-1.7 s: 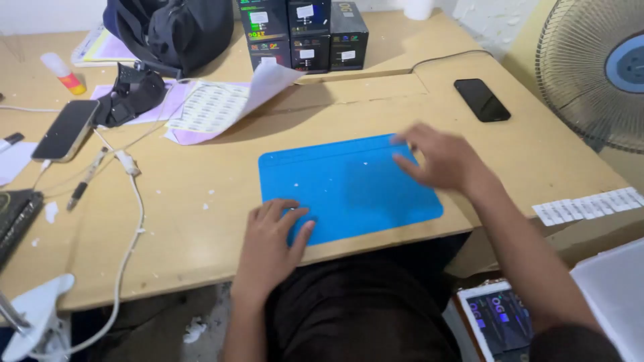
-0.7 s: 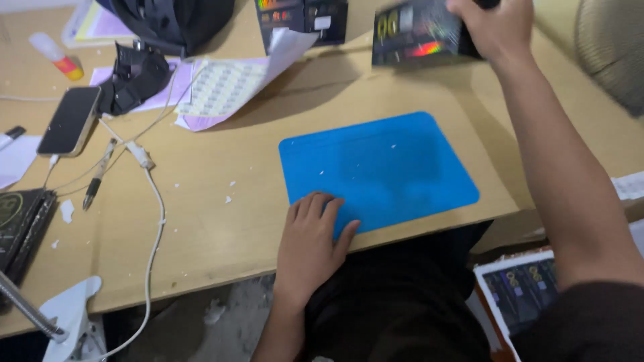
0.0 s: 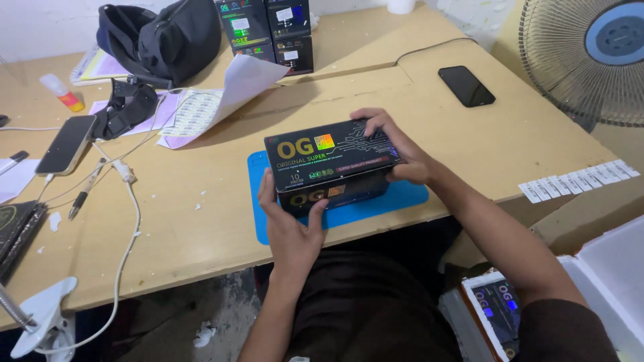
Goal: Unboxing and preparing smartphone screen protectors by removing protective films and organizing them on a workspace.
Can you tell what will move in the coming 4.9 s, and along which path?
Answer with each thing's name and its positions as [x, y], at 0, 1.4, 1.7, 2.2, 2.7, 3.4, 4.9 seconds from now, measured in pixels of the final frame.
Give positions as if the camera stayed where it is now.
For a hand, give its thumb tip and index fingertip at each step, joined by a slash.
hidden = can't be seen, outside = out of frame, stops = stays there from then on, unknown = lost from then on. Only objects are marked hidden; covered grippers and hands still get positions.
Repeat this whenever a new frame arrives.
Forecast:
black OG cardboard box: [332, 164] [316, 175] [315, 176] [317, 178] [332, 176] [324, 166] [327, 193]
stack of black OG packets: hidden hidden hidden hidden [336, 189] [336, 189] [324, 203]
left hand: [323, 200]/[266, 174] [347, 217]/[341, 211] [346, 218]/[341, 212] [342, 215]/[341, 210] [342, 224]/[344, 213] [340, 234]/[343, 225] [253, 230]/[236, 210]
right hand: [384, 186]/[366, 139] [352, 211]/[333, 151] [345, 212]/[315, 147] [343, 210]/[322, 151] [359, 174]/[357, 143] [316, 142]/[339, 98] [356, 168]/[361, 146]

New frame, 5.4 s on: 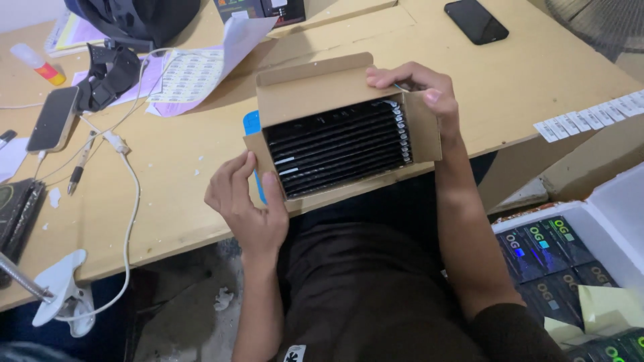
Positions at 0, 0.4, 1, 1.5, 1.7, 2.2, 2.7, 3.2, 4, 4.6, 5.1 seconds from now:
black OG cardboard box: [334, 141] [336, 133] [337, 134] [336, 134] [332, 133] [335, 138] [334, 134] [336, 144] [348, 144] [384, 96] [412, 67]
stack of black OG packets: [337, 148] [338, 149] [340, 151] [323, 159] [317, 157] [323, 150] [321, 147] [320, 153] [341, 155] [424, 104] hidden
left hand: [268, 172]/[256, 158] [280, 177]/[272, 159] [278, 177]/[270, 156] [281, 177]/[273, 154] [279, 175]/[272, 152] [278, 169]/[272, 149] [273, 166]/[270, 144] [273, 168]/[265, 143] [243, 191]/[238, 168] [276, 167]/[271, 154] [295, 176]/[291, 160]
right hand: [424, 89]/[380, 85] [447, 83]/[437, 52] [438, 101]/[445, 84] [328, 218]/[336, 124] [323, 205]/[331, 114] [327, 183]/[337, 109] [326, 191]/[332, 96] [336, 175]/[331, 107] [344, 185]/[352, 113] [391, 150]/[429, 68] [411, 132]/[440, 68]

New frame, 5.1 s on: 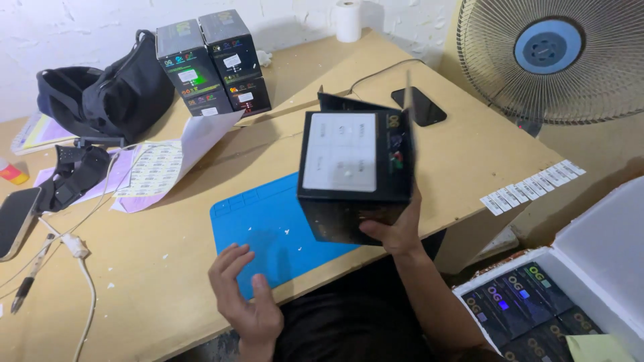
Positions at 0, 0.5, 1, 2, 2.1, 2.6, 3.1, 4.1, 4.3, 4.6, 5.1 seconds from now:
black OG cardboard box: [357, 166] [342, 178] [323, 184] [285, 176] [268, 177] [131, 219] [150, 220] [150, 220] [150, 220] [158, 213] [158, 224]
stack of black OG packets: hidden hidden hidden [348, 196] [338, 204] [359, 181] [348, 149] [331, 149] stops
single black OG packet sleeve: hidden hidden hidden hidden hidden hidden [368, 136] [337, 135] [337, 132] [368, 121] [365, 220]
left hand: [256, 273]/[253, 254] [362, 277]/[293, 216] [354, 235]/[290, 205] [291, 238]/[219, 216] [267, 242]/[197, 228] [154, 257]/[202, 217] [334, 228]/[347, 213] [372, 217]/[342, 182] [324, 228]/[311, 206] [178, 242]/[172, 228] [365, 279]/[303, 215]
right hand: [364, 222]/[383, 161] [393, 183]/[355, 173] [373, 173]/[324, 163] [351, 189]/[322, 183] [350, 185]/[323, 187] [397, 158]/[369, 161] [353, 126]/[353, 140] [322, 133]/[348, 143] [325, 132]/[354, 138] [365, 111]/[373, 119] [357, 238]/[365, 213]

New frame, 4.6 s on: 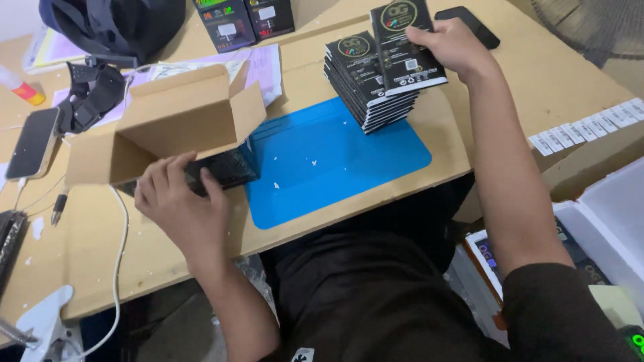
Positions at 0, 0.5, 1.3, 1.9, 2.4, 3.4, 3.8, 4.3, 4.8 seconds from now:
single black OG packet sleeve: [408, 45] [397, 156] [382, 203] [310, 122] [304, 141] [309, 119] stops
phone screen with orange flex cable: hidden hidden hidden [510, 125] [404, 182] [400, 207] [373, 155] [380, 151] [367, 153]
left hand: [203, 168]/[196, 153] [395, 215]/[338, 143] [357, 201]/[393, 177] [343, 154]/[288, 136] [321, 190]/[314, 186] [379, 235]/[387, 220] [381, 220]/[374, 196] [372, 219]/[393, 220] [382, 218]/[385, 210]
right hand: [407, 31]/[414, 42] [388, 174]/[400, 149] [435, 206]/[426, 205] [575, 151]/[555, 157] [469, 155]/[455, 168] [438, 174]/[424, 184] [399, 195]/[399, 201] [400, 182]/[390, 181] [385, 186]/[373, 180]

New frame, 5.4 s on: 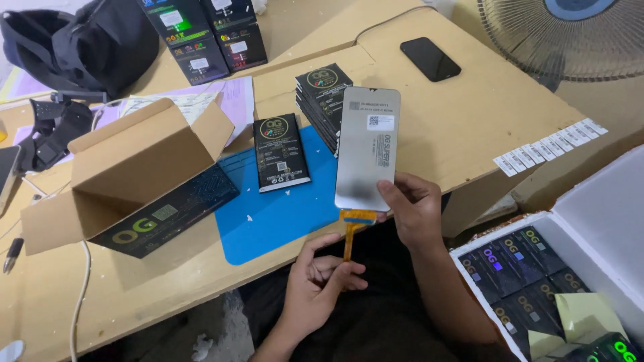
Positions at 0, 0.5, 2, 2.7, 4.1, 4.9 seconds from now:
phone screen with orange flex cable: [367, 149] [362, 159] [334, 222] [353, 205] [337, 202] [359, 222]
clear printed protective film: hidden hidden hidden [353, 205] [365, 235] [379, 235]
left hand: [349, 264]/[341, 237] [371, 323]/[371, 301] [319, 264]/[311, 264] [338, 250]/[326, 211] [323, 252]/[309, 220] [322, 238]/[336, 247]
right hand: [383, 183]/[373, 178] [380, 188]/[370, 184] [371, 236]/[361, 201] [388, 184]/[393, 181] [424, 223]/[425, 221] [438, 199]/[437, 205]

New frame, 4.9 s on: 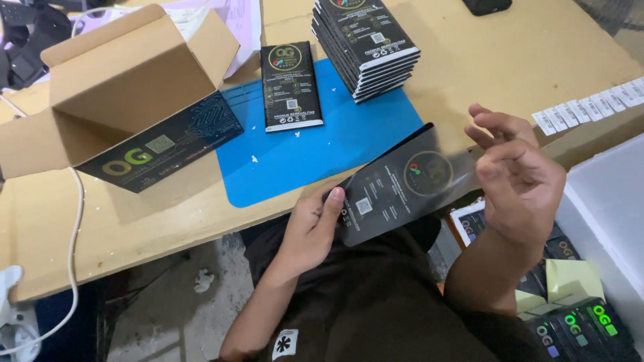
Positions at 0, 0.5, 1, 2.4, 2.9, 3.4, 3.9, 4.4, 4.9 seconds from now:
phone screen with orange flex cable: [382, 176] [362, 143] [379, 146] [394, 154] [372, 149] [351, 130] [379, 157] [402, 199] [418, 245]
clear printed protective film: [404, 191] [362, 146] [379, 150] [409, 184] [348, 228] [348, 209] [379, 157] [402, 199] hidden
left hand: [340, 190]/[353, 201] [312, 182]/[328, 153] [331, 185]/[346, 154] [346, 197]/[363, 193] [316, 183]/[339, 159] [310, 187]/[326, 157] [337, 200]/[357, 173] [338, 193]/[357, 193] [391, 246]/[389, 269]
right hand: [481, 157]/[477, 163] [472, 157]/[466, 157] [379, 207]/[373, 165] [489, 161]/[484, 166] [432, 214]/[422, 215] [352, 226]/[343, 203] [425, 142]/[425, 106] [454, 195]/[463, 175] [437, 212]/[447, 206]

